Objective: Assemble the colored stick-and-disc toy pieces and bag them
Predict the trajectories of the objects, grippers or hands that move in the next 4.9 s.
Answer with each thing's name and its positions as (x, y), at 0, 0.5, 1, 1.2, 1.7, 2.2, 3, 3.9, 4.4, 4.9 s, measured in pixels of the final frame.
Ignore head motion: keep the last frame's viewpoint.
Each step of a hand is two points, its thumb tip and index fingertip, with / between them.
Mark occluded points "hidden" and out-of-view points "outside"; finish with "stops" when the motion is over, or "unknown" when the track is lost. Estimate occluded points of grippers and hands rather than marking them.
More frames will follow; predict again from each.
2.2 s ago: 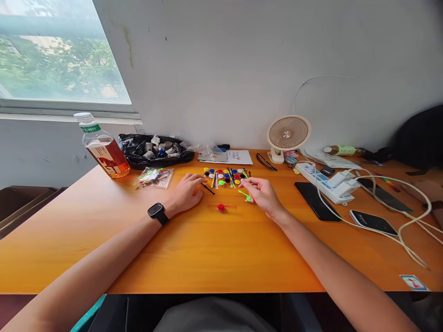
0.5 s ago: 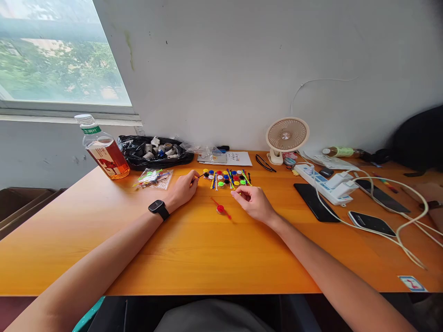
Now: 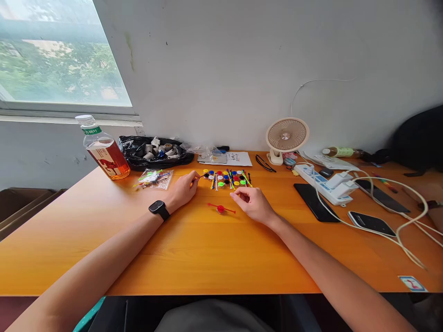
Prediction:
red stick-and-disc spinner: (221, 209) (221, 209) (219, 205) (223, 204) (241, 196) hidden hidden hidden hidden hidden
black toy stick: (200, 177) (197, 177) (195, 183) (197, 185) (210, 196) (213, 198) (220, 198) (220, 202) stops
black toy disc: (206, 175) (203, 176) (201, 184) (203, 188) (218, 199) (221, 200) (220, 204) stops
left hand: (198, 179)/(200, 180) (193, 178)/(196, 178) (190, 180)/(192, 183) (192, 182)/(194, 186) (204, 195)/(207, 197) (206, 196)/(210, 199) (216, 200)/(219, 200) (218, 204)/(218, 207) (218, 206)/(214, 209) (206, 184)/(207, 186)
right hand: (231, 194)/(236, 203) (230, 195)/(234, 203) (222, 214)/(214, 212) (227, 209)/(223, 214) (246, 201)/(247, 205) (226, 209)/(219, 199) (226, 198)/(224, 200) (225, 203)/(225, 207) (225, 203)/(225, 206) (235, 184)/(239, 198)

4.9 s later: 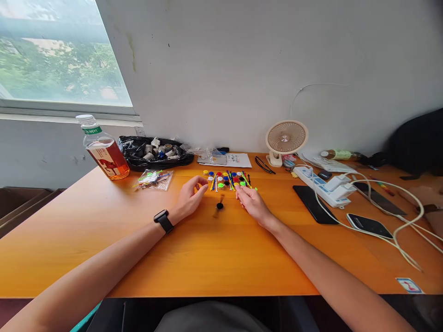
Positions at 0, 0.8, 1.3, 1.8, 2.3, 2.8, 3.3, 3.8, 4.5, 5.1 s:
black toy stick: (219, 206) (219, 206) (219, 207) (236, 199) (242, 198) (249, 197) stops
black toy disc: (219, 206) (219, 206) (219, 206) (237, 202) (244, 201) (250, 199) stops
white toy stick: (216, 184) (216, 184) (216, 184) (216, 184) (216, 191) (225, 213) (220, 212) (222, 215) (221, 204) (221, 204)
white toy disc: (210, 178) hidden hidden hidden hidden hidden (222, 208) stops
left hand: (206, 185)/(207, 187) (209, 188)/(216, 179) (206, 189)/(208, 188) (215, 201)/(220, 195) (215, 205)/(217, 205) (223, 214)/(228, 213) (221, 209)/(222, 210) (222, 209)/(219, 211) (221, 199)/(220, 201) (217, 207)/(220, 208)
right hand: (235, 185)/(239, 199) (230, 191)/(233, 205) (223, 208)/(218, 207) (235, 204)/(235, 208) (250, 198)/(248, 201) (227, 207)/(224, 211) (227, 208)/(225, 211) (231, 212)/(231, 216) (228, 203)/(223, 205) (227, 206)/(225, 209)

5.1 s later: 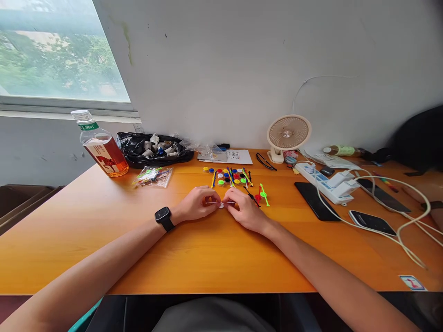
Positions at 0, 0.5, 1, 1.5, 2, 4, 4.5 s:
yellow toy stick: (213, 179) (213, 179) (213, 179) (213, 179) (213, 179) (199, 171) (197, 171)
left hand: (218, 205)/(220, 205) (221, 207)/(220, 211) (217, 210)/(219, 210) (211, 187)/(214, 186) (208, 188)/(215, 183) (195, 174)/(194, 174) (193, 174)/(194, 173)
right hand: (228, 204)/(225, 207) (229, 206)/(227, 212) (227, 204)/(224, 205) (233, 185)/(232, 192) (233, 185)/(234, 195) (279, 268)/(257, 250) (227, 199)/(222, 195)

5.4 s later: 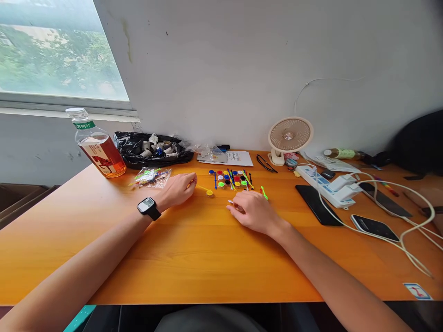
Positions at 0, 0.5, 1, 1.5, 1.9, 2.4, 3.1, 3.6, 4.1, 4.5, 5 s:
white toy stick: (233, 205) (243, 205) (254, 205) stops
yellow toy stick: (201, 188) (211, 198) (216, 201) (220, 204) (220, 205) (217, 206) (220, 207) (218, 212) stops
yellow toy disc: (209, 193) (221, 204) (222, 207) (221, 208) (222, 208) (220, 209) (219, 209) stops
left hand: (193, 182)/(195, 186) (203, 192)/(204, 197) (208, 194)/(209, 200) (221, 206)/(221, 205) (225, 209)/(224, 207) (217, 209)/(218, 208) (221, 209)/(216, 212) (213, 186)/(213, 191) (209, 182)/(211, 190) (210, 183)/(212, 190) (208, 187)/(213, 188)
right hand: (230, 206)/(239, 213) (231, 202)/(232, 200) (222, 207)/(223, 207) (229, 204)/(224, 207) (231, 206)/(229, 211) (227, 206)/(224, 211) (228, 208)/(224, 211) (228, 196)/(227, 198) (230, 193)/(222, 199) (225, 203)/(225, 205) (224, 207)/(223, 208)

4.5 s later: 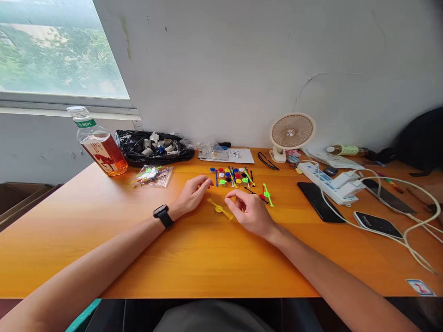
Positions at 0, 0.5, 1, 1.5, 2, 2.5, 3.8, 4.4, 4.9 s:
blue toy stick: (217, 178) (217, 178) (217, 178) (209, 181) (207, 178) (204, 171) (205, 171) (205, 175) (206, 181)
blue toy disc: (213, 170) (213, 170) (213, 170) (213, 170) (213, 170) (213, 170) (212, 169) (213, 177) (213, 183)
left hand: (211, 180)/(213, 188) (209, 184)/(214, 185) (204, 189)/(219, 186) (209, 188)/(213, 183) (202, 181)/(207, 178) (200, 174)/(203, 174) (198, 176)/(206, 174) (194, 180)/(204, 178) (195, 182)/(206, 181)
right hand: (226, 200)/(226, 202) (225, 204)/(225, 205) (225, 205)/(224, 206) (224, 205)/(224, 208) (224, 206)/(224, 209) (224, 206)/(224, 211) (223, 207)/(223, 213) (219, 216)/(215, 216) (236, 207)/(241, 216)

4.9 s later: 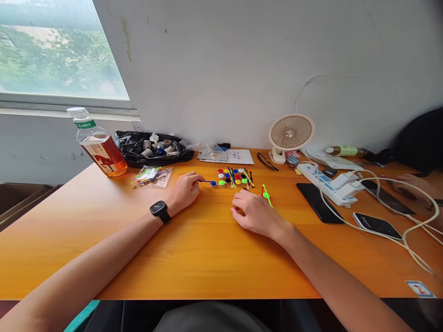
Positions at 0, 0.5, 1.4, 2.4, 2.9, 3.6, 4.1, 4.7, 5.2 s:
blue toy stick: (205, 182) (208, 190) (217, 198) (223, 204) (224, 204) stops
blue toy disc: (213, 184) (215, 193) (222, 205) stops
left hand: (195, 183)/(206, 182) (199, 187)/(206, 190) (214, 199)/(218, 200) (225, 207)/(228, 207) (220, 206)/(223, 208) (220, 207)/(220, 208) (222, 207)/(221, 209) (222, 207)/(223, 206) (220, 194)/(220, 199)
right hand: (235, 208)/(240, 217) (244, 199)/(244, 204) (225, 208)/(220, 195) (234, 203)/(231, 206) (235, 203)/(231, 207) (234, 194)/(234, 199) (234, 194)/(233, 200) (233, 192)/(233, 195) (234, 192)/(233, 187)

